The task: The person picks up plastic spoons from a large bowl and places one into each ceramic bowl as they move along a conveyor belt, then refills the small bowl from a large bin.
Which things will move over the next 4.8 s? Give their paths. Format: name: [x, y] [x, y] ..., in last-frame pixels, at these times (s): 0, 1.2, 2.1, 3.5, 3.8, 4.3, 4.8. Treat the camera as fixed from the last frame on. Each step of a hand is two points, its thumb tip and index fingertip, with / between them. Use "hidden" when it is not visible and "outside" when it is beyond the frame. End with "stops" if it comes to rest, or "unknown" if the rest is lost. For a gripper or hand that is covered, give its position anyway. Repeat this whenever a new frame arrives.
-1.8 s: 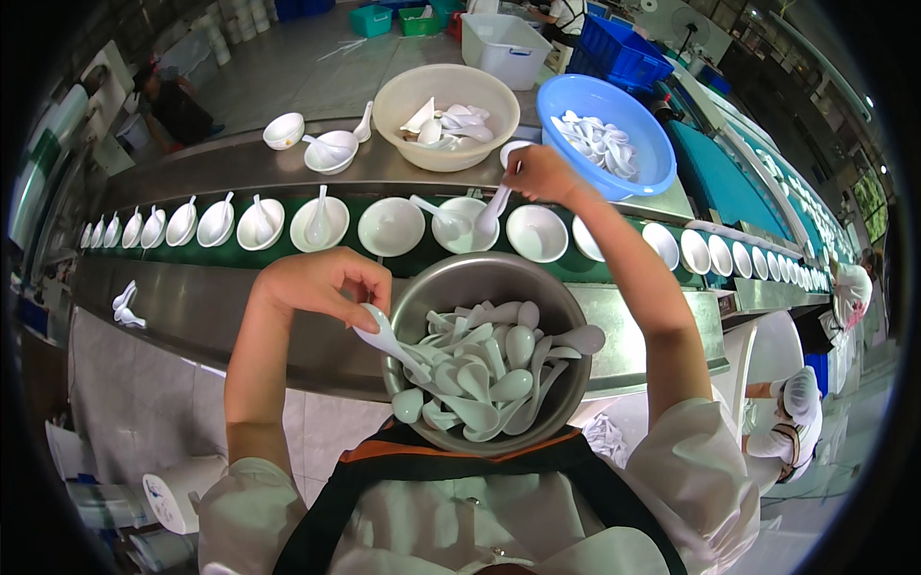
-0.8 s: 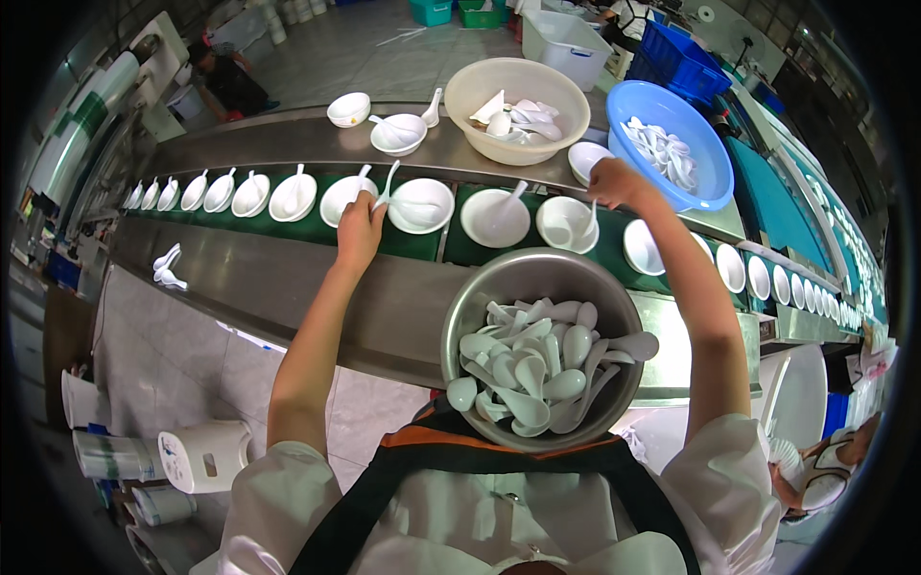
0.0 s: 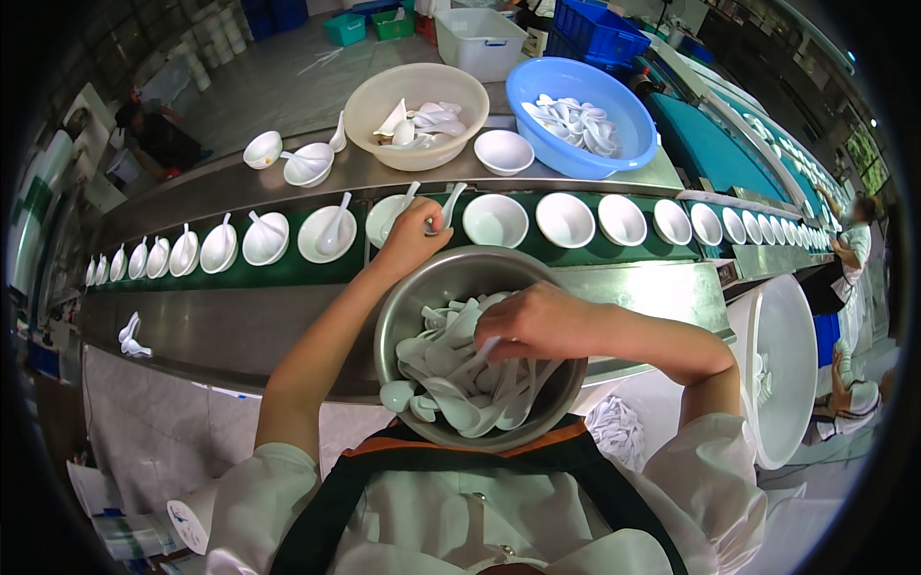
white plastic spoon: [449, 207] [335, 228] [335, 228] [335, 228] hidden hidden hidden
white plastic spoon: [478, 356] [224, 240] [224, 240] [224, 240] [224, 240] hidden hidden
white plastic spoon: hidden [429, 383] [385, 214] [267, 232] stops
white plastic spoon: hidden [540, 329] [322, 226] stops
white plastic spoon: hidden hidden [523, 186] [393, 224] stops
white plastic spoon: hidden hidden hidden [428, 323] [453, 345] [411, 223] [354, 211]
white plastic spoon: hidden hidden hidden [508, 206] [504, 207] [467, 215] [467, 215]
white plastic spoon: hidden hidden hidden [524, 170] [517, 222] stops
white plastic spoon: hidden hidden hidden hidden hidden [514, 185] [540, 213]
left hand: [448, 233]/[433, 225] [458, 386]/[464, 362] [389, 238]/[374, 228] [446, 328]/[446, 315] [459, 356]/[461, 340] [395, 224]/[389, 214] [360, 222]/[352, 207]
right hand: [501, 359]/[490, 342] [577, 325]/[575, 313] [527, 209]/[527, 200] [539, 196]/[536, 185] [523, 193]/[514, 189] [527, 190]/[522, 182] [532, 195]/[548, 193]

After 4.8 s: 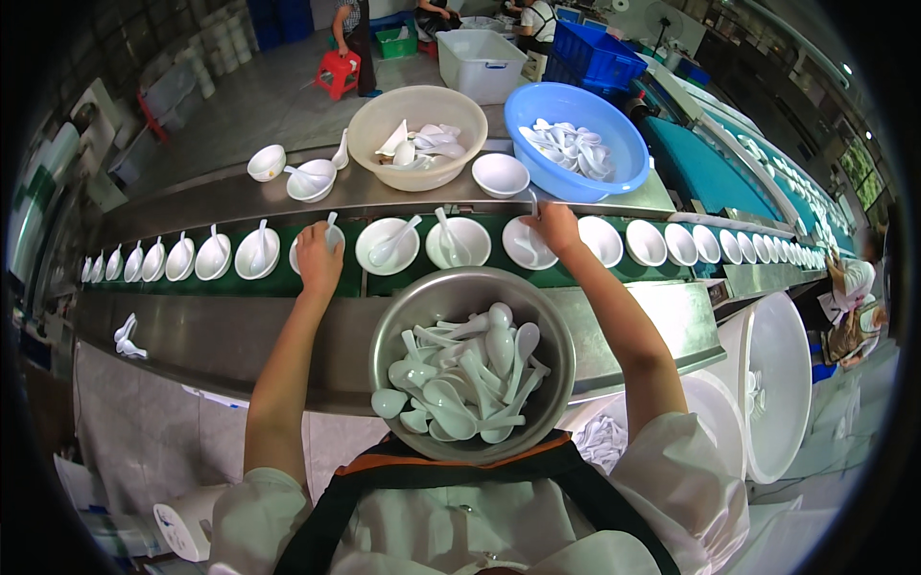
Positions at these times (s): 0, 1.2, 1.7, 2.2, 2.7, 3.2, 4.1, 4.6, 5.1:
white plastic spoon: [330, 231] [237, 251] [237, 251] hidden hidden hidden hidden hidden hidden
white plastic spoon: [528, 237] [409, 241] [409, 241] [409, 241] [409, 241] [409, 241] hidden hidden hidden
white plastic spoon: hidden hidden [474, 324] [429, 233] [375, 241] [375, 241] [375, 241] [375, 241] hidden
white plastic spoon: hidden [504, 356] [544, 198] [225, 244] stops
white plastic spoon: hidden hidden hidden [532, 231] [275, 236] stops
white plastic spoon: hidden hidden hidden hidden hidden hidden hidden [487, 203] [483, 236]
left hand: [337, 243]/[329, 227] [482, 403]/[483, 388] [460, 314]/[466, 311] [431, 205]/[424, 209] [459, 396]/[467, 364] [448, 394]/[457, 386] [462, 229]/[463, 228] [477, 306]/[480, 291] [450, 415]/[466, 395]
right hand: [520, 218]/[537, 215] [516, 370]/[499, 342] [537, 210]/[551, 189] [531, 247]/[530, 231] [512, 318]/[489, 291] [518, 357]/[501, 348] [472, 248]/[459, 229] [491, 212]/[492, 223] [496, 241]/[496, 216]

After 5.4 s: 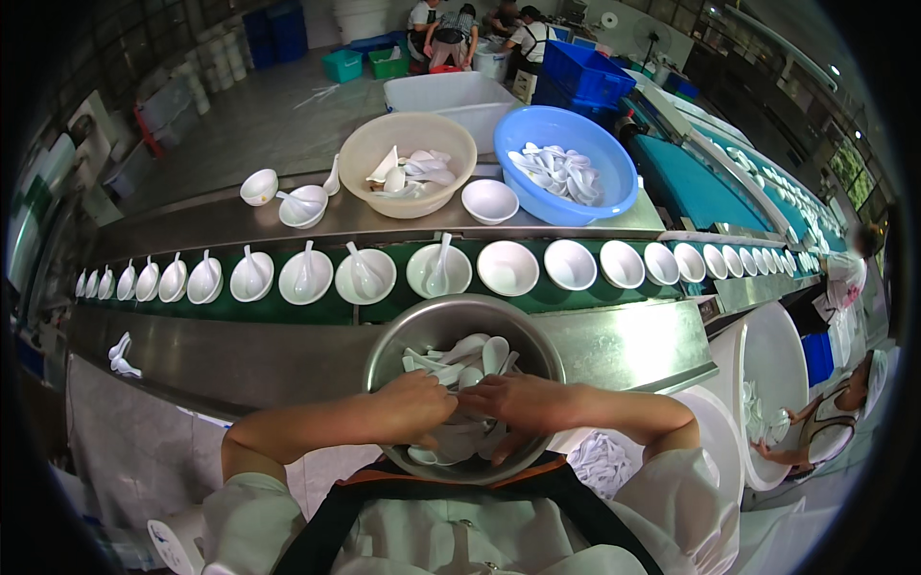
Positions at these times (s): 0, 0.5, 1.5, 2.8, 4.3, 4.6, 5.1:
white plastic spoon: hidden [437, 409] [356, 268] [356, 268] hidden hidden hidden
white plastic spoon: hidden hidden [418, 253] [298, 269] [298, 269] hidden hidden
white plastic spoon: hidden [505, 353] [503, 269] [175, 280] [175, 280] [175, 280] hidden
white plastic spoon: hidden hidden hidden [430, 336] [212, 279] stops
white plastic spoon: hidden hidden hidden [508, 301] [308, 275] stops
white plastic spoon: hidden hidden hidden hidden [428, 253] [389, 256] [255, 277]
white plastic spoon: hidden hidden hidden hidden [455, 213] [470, 226] [381, 271]
left hand: [432, 440]/[437, 412] [421, 410]/[422, 400] [414, 264]/[405, 263] [451, 312]/[455, 320] [430, 271]/[421, 257] [385, 270]/[381, 261] [427, 423]/[434, 399]
right hand: [493, 448]/[459, 399] [507, 412]/[492, 392] [504, 253]/[508, 240] [496, 284]/[490, 272] [444, 244]/[460, 218] [474, 229]/[476, 212] [473, 275]/[469, 265]

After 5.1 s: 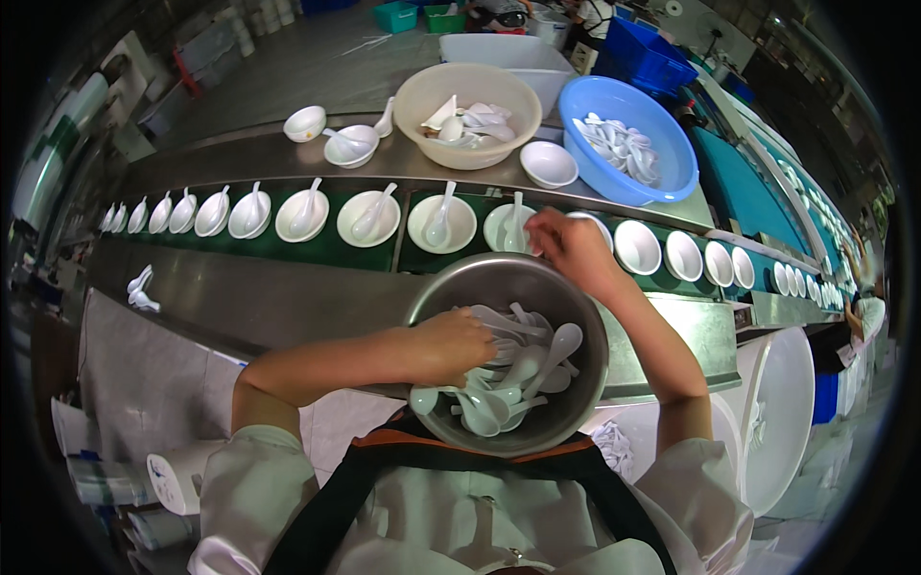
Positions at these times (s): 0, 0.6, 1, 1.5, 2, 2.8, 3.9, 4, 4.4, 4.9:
white plastic spoon: [514, 227] [372, 216] [372, 216] hidden hidden hidden hidden hidden hidden hidden
white plastic spoon: hidden [507, 272] [493, 228] [452, 222] [452, 222] [452, 222] hidden hidden hidden hidden
white plastic spoon: hidden [494, 390] [491, 330] [321, 178] [249, 196] [285, 179] hidden hidden hidden hidden
white plastic spoon: hidden hidden hidden [422, 173] [494, 210] [406, 208] stops
bunch of white plastic spoons: hidden hidden hidden hidden hidden hidden [481, 328] [476, 326] [509, 318] [488, 290]
left hand: [463, 382]/[475, 359] [470, 389]/[470, 377] [463, 330]/[463, 318] [332, 163]/[324, 159] [248, 206]/[243, 205] [289, 179]/[285, 180] [468, 366]/[467, 343] [468, 371]/[467, 351] [499, 346]/[498, 329] [516, 304]/[510, 311]
right hand: [535, 237]/[532, 226] [536, 250]/[534, 244] [488, 225]/[484, 186] [523, 189]/[522, 191] [556, 218]/[563, 219] [586, 219]/[594, 217] [607, 236]/[616, 233] [593, 234]/[602, 222] [537, 336]/[530, 301] [621, 210]/[613, 202]

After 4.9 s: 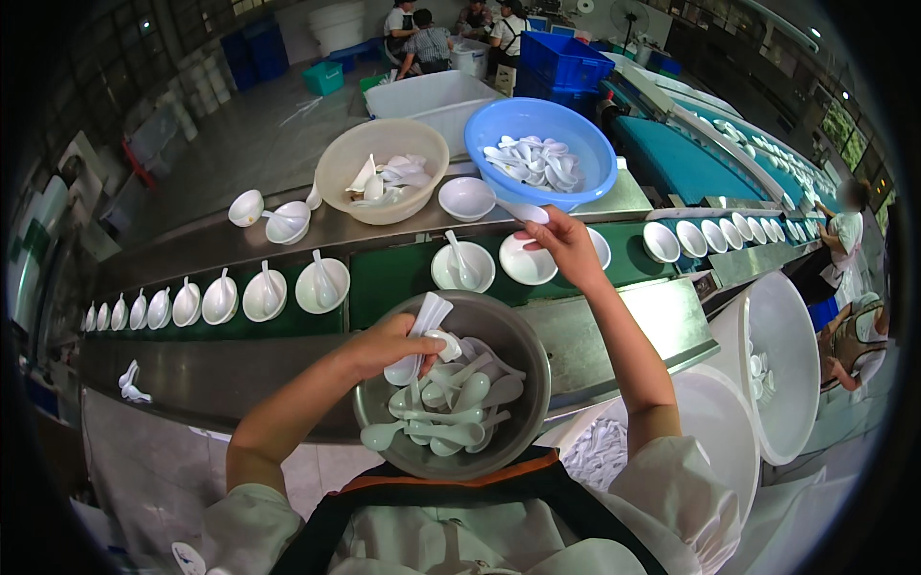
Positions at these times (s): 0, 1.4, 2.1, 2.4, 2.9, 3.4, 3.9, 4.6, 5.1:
stainless steel bowl: [452, 385] [452, 385] [452, 385] [452, 385] [463, 386] [469, 381] [479, 376] stops
bunch of white plastic spoons: [419, 336] [432, 292] [427, 252] [436, 255] [493, 233] [522, 253] [471, 262] [471, 262] hidden
white plastic spoon: [521, 211] [214, 302] [214, 302] [214, 302] [214, 302] hidden hidden hidden hidden
white plastic spoon: hidden [502, 263] [371, 271] [371, 271] [371, 271] [371, 271] [371, 271] hidden hidden
white plastic spoon: hidden hidden hidden hidden hidden hidden hidden [494, 285] [469, 240]
white plastic spoon: hidden hidden hidden hidden hidden hidden hidden [441, 312] [466, 273]
left hand: [443, 345]/[443, 352] [450, 275]/[464, 286] [435, 272]/[447, 267] [370, 274]/[370, 259] [413, 319]/[424, 316] [431, 329]/[424, 305] [435, 425]/[441, 397] [418, 295]/[424, 301] [448, 243]/[449, 255]
right hand: [530, 226]/[522, 220] [504, 256]/[512, 265] [421, 235]/[412, 236] [427, 248]/[441, 248] [486, 229]/[496, 231] [517, 250]/[525, 243] [520, 428]/[471, 375] [526, 286]/[514, 271] [473, 277]/[462, 251]

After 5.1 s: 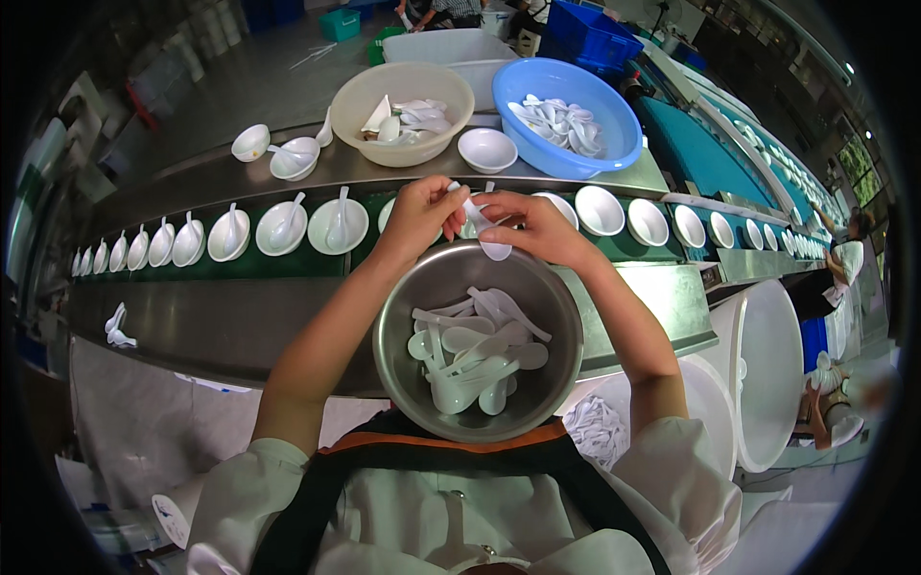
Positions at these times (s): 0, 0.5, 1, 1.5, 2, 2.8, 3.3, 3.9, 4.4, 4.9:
white plastic spoon: [482, 227] [508, 213] [255, 223] [255, 223] [255, 223] [255, 223] [255, 223] hidden hidden hidden
white plastic spoon: hidden hidden [448, 316] [363, 218] [378, 198] [300, 213] [300, 213] [300, 213] [300, 213] hidden
white plastic spoon: hidden hidden hidden hidden hidden [413, 209] [359, 217] [359, 217] [359, 217] hidden
white plastic spoon: hidden hidden hidden hidden hidden hidden hidden [477, 365] [409, 278] [294, 180]
bunch of white plastic spoons: hidden hidden hidden hidden hidden hidden hidden [478, 195] [532, 190] [548, 189]
left hand: [465, 193]/[464, 206] [383, 402]/[392, 403] [322, 493]/[325, 500] [335, 486]/[338, 493] [339, 488]/[341, 495] [398, 347]/[394, 335] [451, 363]/[456, 360] [455, 369]/[450, 360] [375, 258]/[385, 254] [285, 191]/[284, 189]
right hand: [487, 232]/[478, 204] [516, 213]/[520, 197] [498, 371]/[473, 343] [475, 228]/[468, 217] [426, 202]/[444, 205] [403, 195]/[417, 196] [472, 335]/[458, 308] [479, 197]/[484, 186] [524, 203]/[534, 190] [537, 204]/[541, 201]

